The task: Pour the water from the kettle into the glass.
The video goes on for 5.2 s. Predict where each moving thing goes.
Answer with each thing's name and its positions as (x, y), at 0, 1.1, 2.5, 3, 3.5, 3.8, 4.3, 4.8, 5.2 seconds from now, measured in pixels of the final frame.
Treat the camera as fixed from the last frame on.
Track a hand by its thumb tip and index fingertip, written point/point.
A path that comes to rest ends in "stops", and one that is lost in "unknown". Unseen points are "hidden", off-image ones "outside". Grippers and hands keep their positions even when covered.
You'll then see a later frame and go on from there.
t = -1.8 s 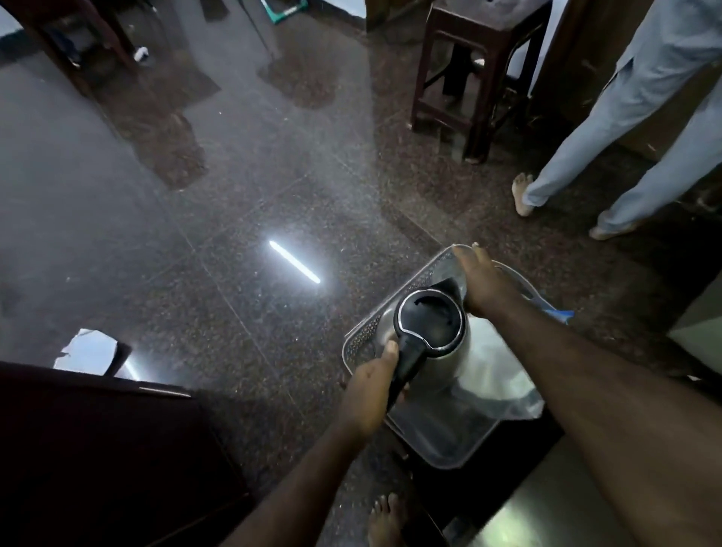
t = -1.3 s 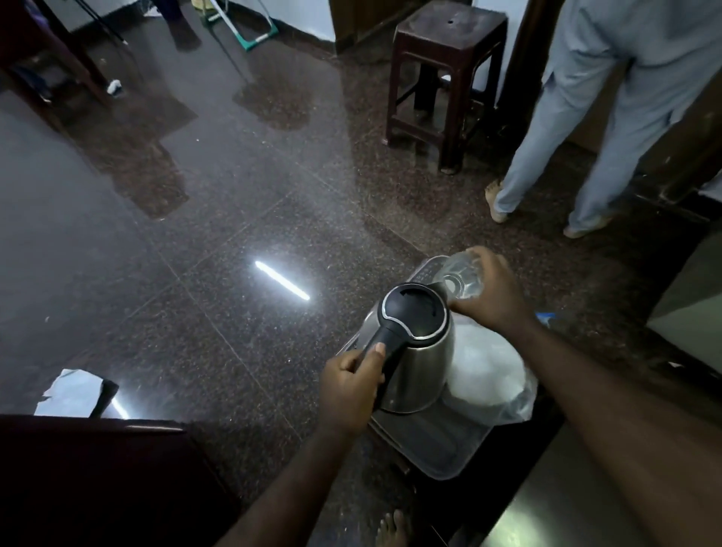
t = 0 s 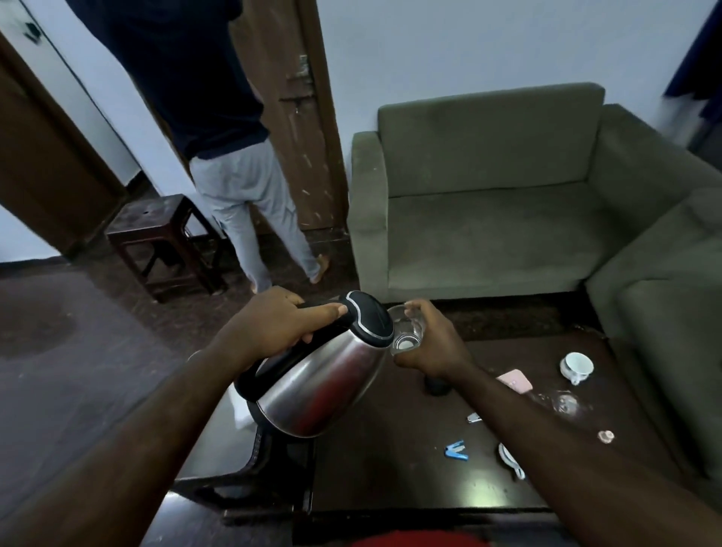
steel kettle with black handle: (322, 367) (339, 327) (305, 318) (299, 334) (327, 351) (331, 352) (340, 350) (347, 363) (343, 366)
clear drinking glass: (405, 328) (429, 321) (423, 335) (420, 336) (411, 325) (408, 326) (398, 358) (390, 369) (392, 374)
left hand: (342, 304)/(306, 335) (390, 262)/(342, 290) (373, 234)/(309, 271) (355, 249)/(299, 286) (336, 288)/(301, 324) (317, 295)/(298, 337) (319, 340)/(318, 367) (337, 363)/(342, 381) (336, 369)/(342, 389)
right hand: (392, 361)/(401, 307) (417, 348)/(426, 304) (414, 363)/(427, 323) (411, 363)/(422, 320) (397, 354)/(411, 310) (397, 355)/(411, 313) (390, 383)/(402, 347) (379, 379)/(396, 360) (385, 390)/(399, 365)

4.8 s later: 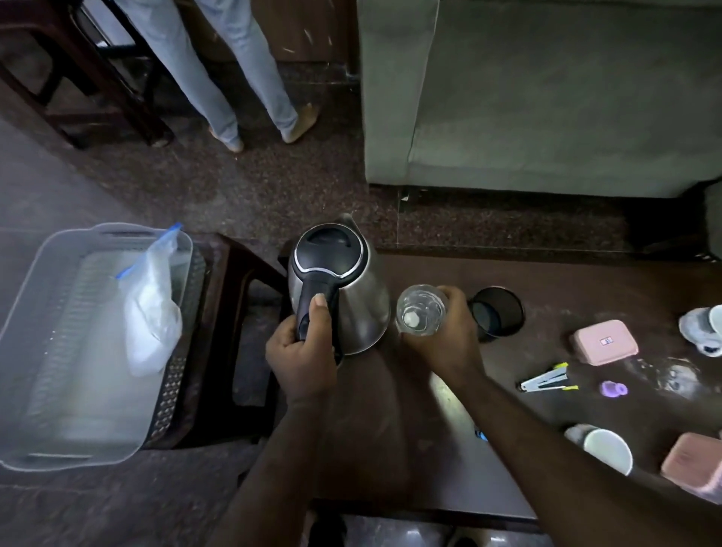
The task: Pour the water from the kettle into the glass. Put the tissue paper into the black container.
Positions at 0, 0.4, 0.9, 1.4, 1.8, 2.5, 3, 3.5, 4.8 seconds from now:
steel kettle with black handle: (336, 289) (330, 289) (333, 299) (335, 300) (332, 306) stops
clear zip bag with blue seal: (150, 305) (150, 305) (150, 305) (150, 305) (150, 305) (150, 305) (124, 307) (138, 309) hidden
white tissue paper: (150, 321) (150, 321) (150, 321) (150, 321) (150, 321) (144, 318) (139, 315) (157, 321) outside
left hand: (316, 300)/(324, 335) (312, 305)/(322, 341) (322, 331)/(334, 355) (333, 343)/(320, 358) (298, 366)/(182, 247) (68, 457)/outside outside outside unknown
right hand: (395, 326)/(430, 294) (399, 335)/(429, 297) (402, 338)/(431, 298) (399, 327)/(452, 273) (434, 332)/(481, 222) (279, 338)/(300, 199) (94, 333)/(151, 305) (122, 323)/(123, 323) unknown

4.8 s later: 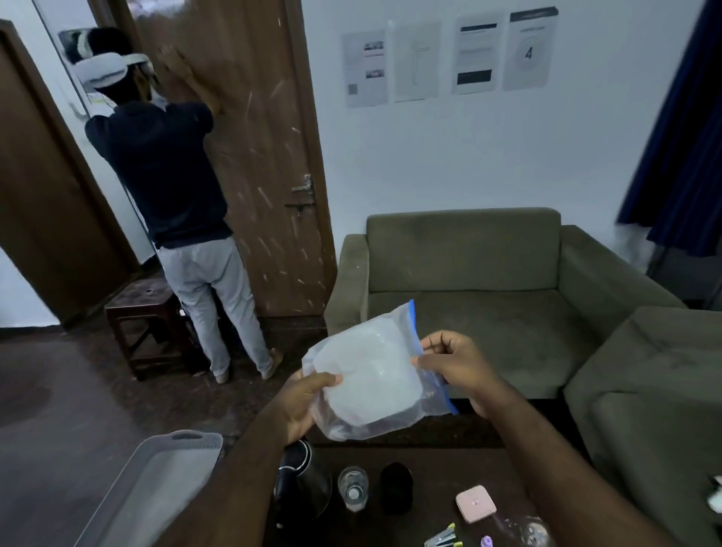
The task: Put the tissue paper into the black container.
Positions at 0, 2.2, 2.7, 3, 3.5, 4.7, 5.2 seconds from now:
clear zip bag with blue seal: (376, 372) (383, 493) outside outside stops
white tissue paper: (368, 373) (391, 499) outside outside (418, 539) (411, 488) (400, 476)
left hand: (345, 385)/(344, 367) (352, 492)/(355, 467) outside outside/(323, 546) outside (389, 481)/(389, 480) (389, 507)/(382, 492)
right hand: (416, 364)/(419, 358) (398, 483)/(395, 480) outside outside/(391, 538) (410, 527)/(424, 504) (409, 484)/(411, 474) (399, 470)/(406, 458)

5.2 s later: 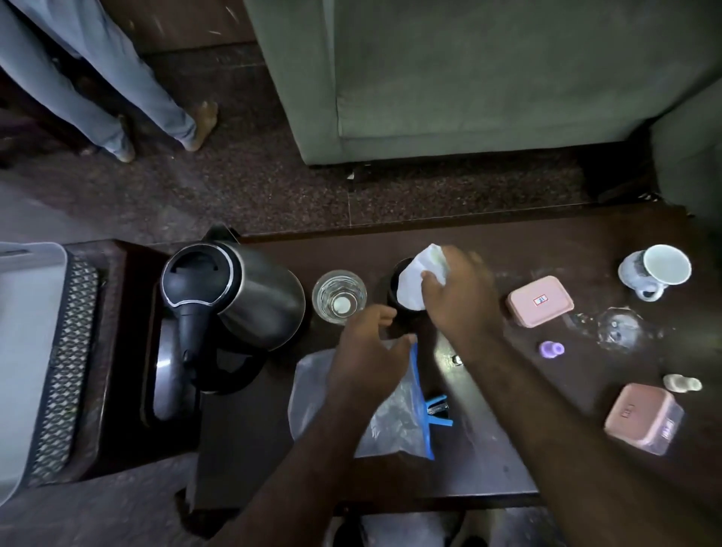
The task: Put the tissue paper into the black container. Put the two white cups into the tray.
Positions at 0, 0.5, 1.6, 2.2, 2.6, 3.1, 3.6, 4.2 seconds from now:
white cup: (542, 413) (542, 413) (542, 413) (573, 363) (545, 293) outside outside outside
white cup: (655, 271) (655, 271) (655, 271) (647, 265) (672, 266) (86, 348) outside outside
left hand: (411, 334)/(395, 310) (428, 369)/(415, 338) (600, 477)/(566, 391) (589, 376)/(588, 350) (576, 324)/(555, 265) outside outside outside
right hand: (428, 274)/(437, 251) (423, 272)/(451, 255) (627, 397)/(696, 359) (649, 278)/(662, 246) (677, 297)/(694, 243) outside/(85, 284) outside outside

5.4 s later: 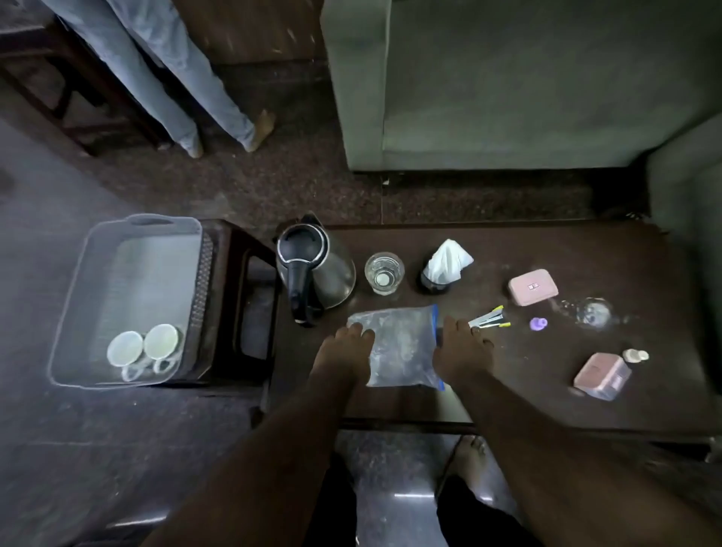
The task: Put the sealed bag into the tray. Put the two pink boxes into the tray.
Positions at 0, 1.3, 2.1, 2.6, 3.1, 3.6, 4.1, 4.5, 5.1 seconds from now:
clear zip bag with blue seal: (397, 347) (326, 237) (123, 211) (74, 210) (68, 264) (148, 274) (166, 278) stops
left hand: (364, 358)/(369, 329) (218, 193)/(229, 213) (42, 205)/(25, 199) (13, 252)/(29, 226) (31, 299)/(53, 293) (40, 310)/(40, 318) (87, 231)/(47, 193) (261, 194)/(212, 113) (588, 263)/(602, 140)
right hand: (444, 347)/(449, 328) (428, 184)/(414, 188) (159, 161)/(171, 160) (48, 89)/(109, 129) (104, 273)/(115, 263) (156, 273)/(173, 263) (130, 249)/(133, 197) (322, 218)/(347, 151) (710, 359)/outside

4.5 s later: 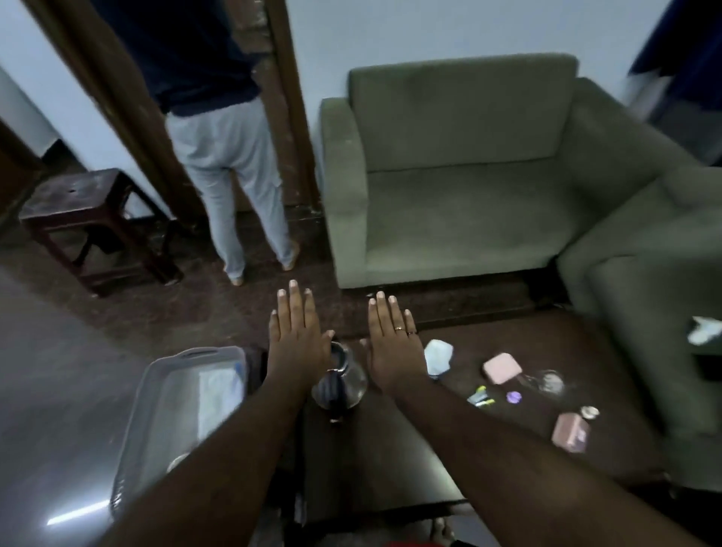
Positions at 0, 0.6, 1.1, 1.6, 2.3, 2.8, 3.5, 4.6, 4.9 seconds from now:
pink lidded box: (502, 368) (502, 368) (502, 368) (502, 368) (507, 366) (514, 319) (214, 348) (154, 467) (148, 468)
pink lidded box with clear base: (570, 432) (570, 432) (570, 432) (570, 432) (574, 422) (582, 362) (354, 331) (153, 430) (150, 437)
left hand: (332, 332)/(303, 291) (516, 351)/(504, 295) (506, 382)/(507, 329) (520, 382)/(535, 346) (507, 378)/(518, 361) (524, 338)/(529, 307) (230, 383)/(205, 332) (143, 503)/(136, 497) (135, 493)/(126, 486)
right hand: (365, 341)/(375, 300) (591, 394)/(635, 365) (621, 474)/(644, 448) (577, 421)/(602, 428) (567, 413)/(592, 417) (565, 363)/(590, 363) (334, 326)/(368, 308) (145, 436)/(168, 413) (167, 425)/(169, 403)

